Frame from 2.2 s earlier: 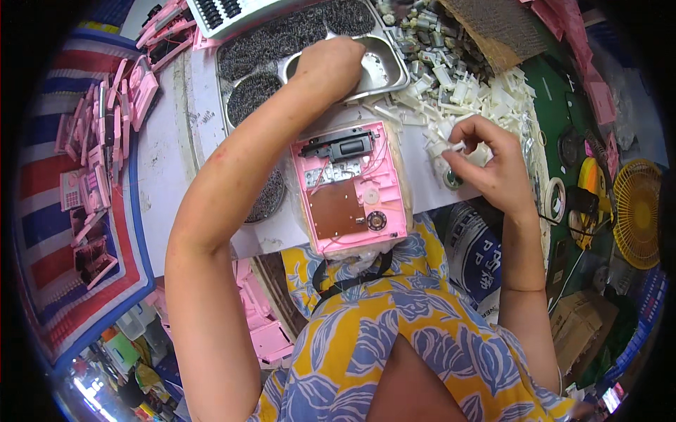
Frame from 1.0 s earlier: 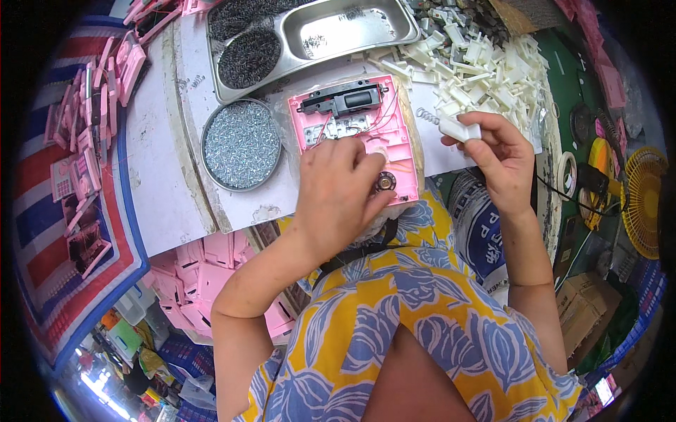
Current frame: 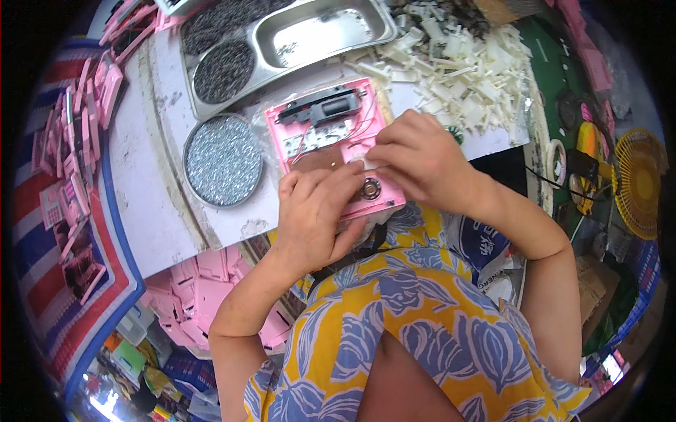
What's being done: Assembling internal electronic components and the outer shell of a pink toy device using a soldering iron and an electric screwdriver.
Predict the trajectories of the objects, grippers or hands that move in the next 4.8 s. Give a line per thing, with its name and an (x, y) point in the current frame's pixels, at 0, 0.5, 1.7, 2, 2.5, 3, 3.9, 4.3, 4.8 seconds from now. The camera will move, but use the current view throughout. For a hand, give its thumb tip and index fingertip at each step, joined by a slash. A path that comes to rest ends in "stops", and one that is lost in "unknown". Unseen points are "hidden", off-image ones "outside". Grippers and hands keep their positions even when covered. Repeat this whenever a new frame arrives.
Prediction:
small silver motor: hidden hidden (514, 109) (522, 122) (498, 123) (467, 136) (390, 169) (391, 178) (390, 197)
left hand: (361, 216)/(360, 179) (363, 222)/(369, 175) (469, 21)/(462, 15) outside outside (365, 148)/(371, 134) (379, 195)/(366, 154) (369, 193)/(377, 175) (369, 205)/(360, 192)
right hand: (384, 171)/(376, 157) (447, 25)/(449, 14) (507, 134)/(498, 83) (517, 144)/(509, 100) (494, 143)/(486, 106) (457, 146)/(446, 122) (397, 189)/(374, 149) (386, 192)/(378, 155) (392, 213)/(382, 183)

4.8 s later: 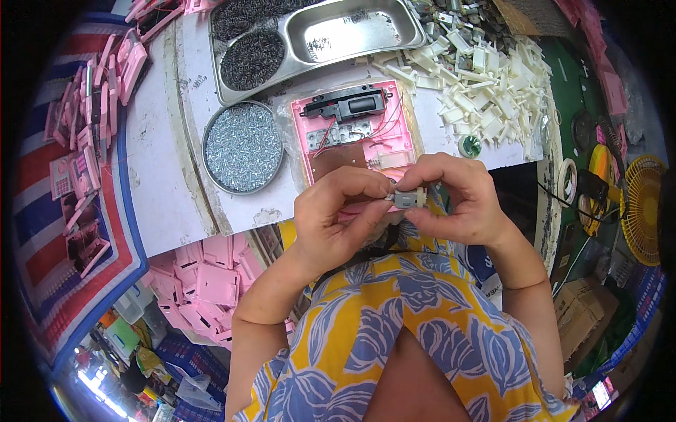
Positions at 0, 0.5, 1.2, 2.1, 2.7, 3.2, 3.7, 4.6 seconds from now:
small silver motor: (408, 198) (394, 182) (417, 177) (393, 128) stops
black soldering iron: (624, 146) (624, 146) (624, 146) (624, 146) (624, 146) (624, 146) (624, 146) (523, 152)
thin red wire: (389, 122) (389, 122) (387, 121) (339, 132) (350, 142) (393, 151) (382, 151) (389, 145)
left hand: (385, 205)/(379, 191) (374, 189)/(370, 178) (377, 133)/(367, 123) (344, 147)/(338, 142) (333, 148)/(327, 126) (381, 154)/(385, 138) (361, 148)/(362, 144) (380, 147)/(377, 143)
right hand: (407, 214)/(401, 185) (399, 197)/(395, 165) (421, 190)/(426, 175) (402, 140)/(400, 125) (370, 144)/(371, 134) (404, 157)/(404, 147) (535, 142)/(544, 130) (491, 154)/(505, 116)

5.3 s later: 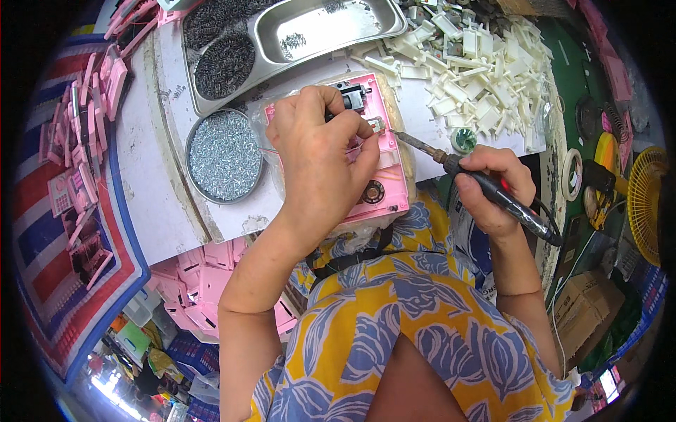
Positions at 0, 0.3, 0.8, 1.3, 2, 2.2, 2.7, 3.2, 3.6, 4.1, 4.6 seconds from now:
black soldering iron: (488, 187) (482, 184) (489, 186) (489, 177) (489, 176) (493, 180) (502, 167) (395, 110) (378, 121) (438, 173) (419, 170)
thin red wire: (357, 148) (356, 149) (358, 147) hidden hidden hidden (343, 141) stops
thin red wire: hidden hidden hidden hidden hidden hidden (296, 149) (338, 124) (339, 124) (334, 120) (332, 119)
left hand: (369, 141)/(362, 138) (368, 142)/(360, 137) (368, 140)/(361, 139) (372, 132)/(362, 126) (372, 130)/(360, 130) (373, 129)/(361, 129) (284, 160)/(279, 149) (336, 134)/(332, 128) (337, 134)/(335, 133) (329, 130)/(317, 135) (328, 127)/(313, 134)
right hand: (454, 180)/(466, 161) (448, 180)/(459, 161) (459, 181)/(471, 164) (454, 167)/(465, 150) (453, 170)/(465, 155) (460, 171)/(472, 156) (475, 156)/(488, 138) (370, 133)/(360, 75) (360, 133)/(350, 82) (423, 169)/(433, 145) (409, 167)/(411, 146)

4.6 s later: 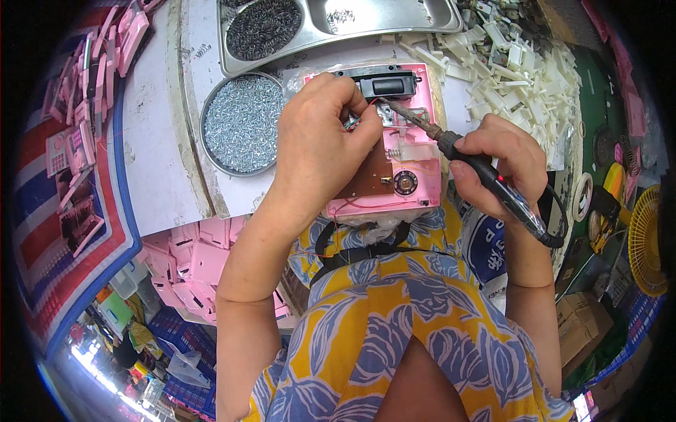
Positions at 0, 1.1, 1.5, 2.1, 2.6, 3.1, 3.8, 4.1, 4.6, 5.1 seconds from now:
black soldering iron: (480, 167) (479, 162) (476, 158) (498, 170) (544, 175) (562, 186) (441, 141) (448, 158) (502, 220) (494, 220)
thin red wire: (375, 101) (374, 102) (374, 101) (371, 102) (355, 115) stops
thin yellow wire: (352, 204) (352, 204) (352, 204) (352, 204) hidden hidden (410, 155) (408, 157) (411, 169) (408, 171)
left hand: (368, 109)/(351, 114) (365, 108)/(352, 113) (364, 106)/(353, 111) (364, 103)/(353, 110) (399, 175)/(395, 166) (414, 173)/(411, 169) (395, 159)/(390, 156) (397, 164)/(393, 159) (398, 169)/(402, 161) (400, 173)/(401, 163)
right hand: (450, 163)/(459, 143) (450, 157)/(455, 138) (448, 152)/(451, 132) (476, 168)/(487, 147) (526, 172)/(540, 151) (548, 180)/(564, 160) (423, 156)/(427, 117) (432, 166)/(441, 134) (483, 219)/(491, 200) (473, 218)/(481, 203)

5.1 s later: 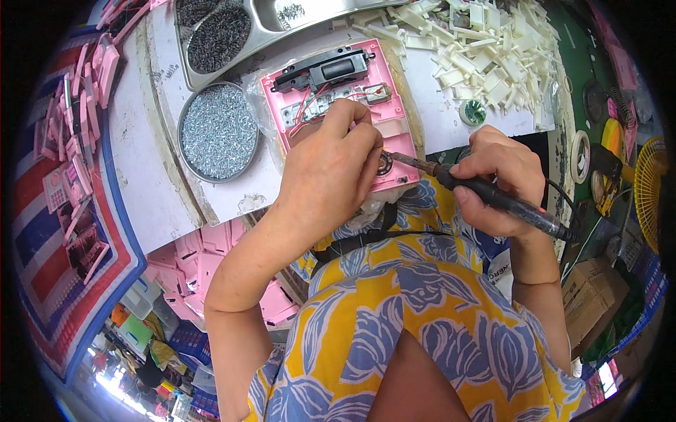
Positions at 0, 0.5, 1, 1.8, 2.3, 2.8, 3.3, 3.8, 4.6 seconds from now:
black soldering iron: (478, 190) (498, 194) (492, 193) (486, 192) (614, 174) (645, 177) hidden hidden (640, 109)
thin yellow wire: (381, 151) (383, 151) hidden hidden hidden hidden (333, 195) hidden hidden
left hand: (374, 155)/(372, 144) (374, 155)/(373, 148) (373, 160)/(382, 148) (370, 162)/(379, 150) (371, 163)/(371, 152) (365, 157)/(373, 147) (300, 139)/(295, 110) (358, 112)/(364, 88) (334, 114)/(340, 97)
right hand: (456, 190)/(461, 173) (479, 194)/(485, 173) (471, 197)/(475, 178) (465, 194)/(467, 177) (610, 163)/(610, 156) (640, 153)/(640, 152) (432, 182)/(434, 159) (411, 154)/(413, 135) (386, 98)/(392, 96)

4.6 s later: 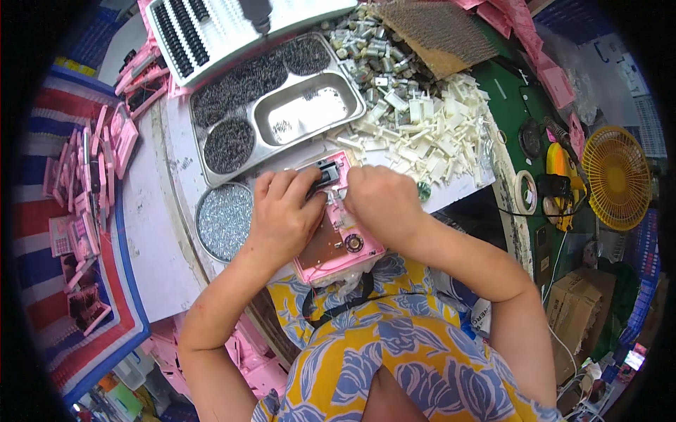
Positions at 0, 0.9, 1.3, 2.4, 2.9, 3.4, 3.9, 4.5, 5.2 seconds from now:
pink plastic back cover: hidden hidden (503, 12) (319, 220) (313, 223) stops
dark grey electric screwdriver: (256, 11) (256, 11) hidden hidden hidden hidden outside (441, 86) (478, 159)
left hand: (319, 209)/(322, 196) (324, 260)/(345, 216) (338, 264)/(346, 195) (310, 259)/(275, 226) (248, 226)/(237, 216) (242, 214)/(235, 214) (238, 208)/(231, 216) (314, 242)/(307, 237) (343, 242)/(336, 229)
right hand: (354, 193)/(359, 191) outside (545, 25)/(536, 10) (371, 234)/(352, 193) (381, 141)/(368, 110) outside outside (303, 212)/(259, 90) (339, 247)/(310, 116)

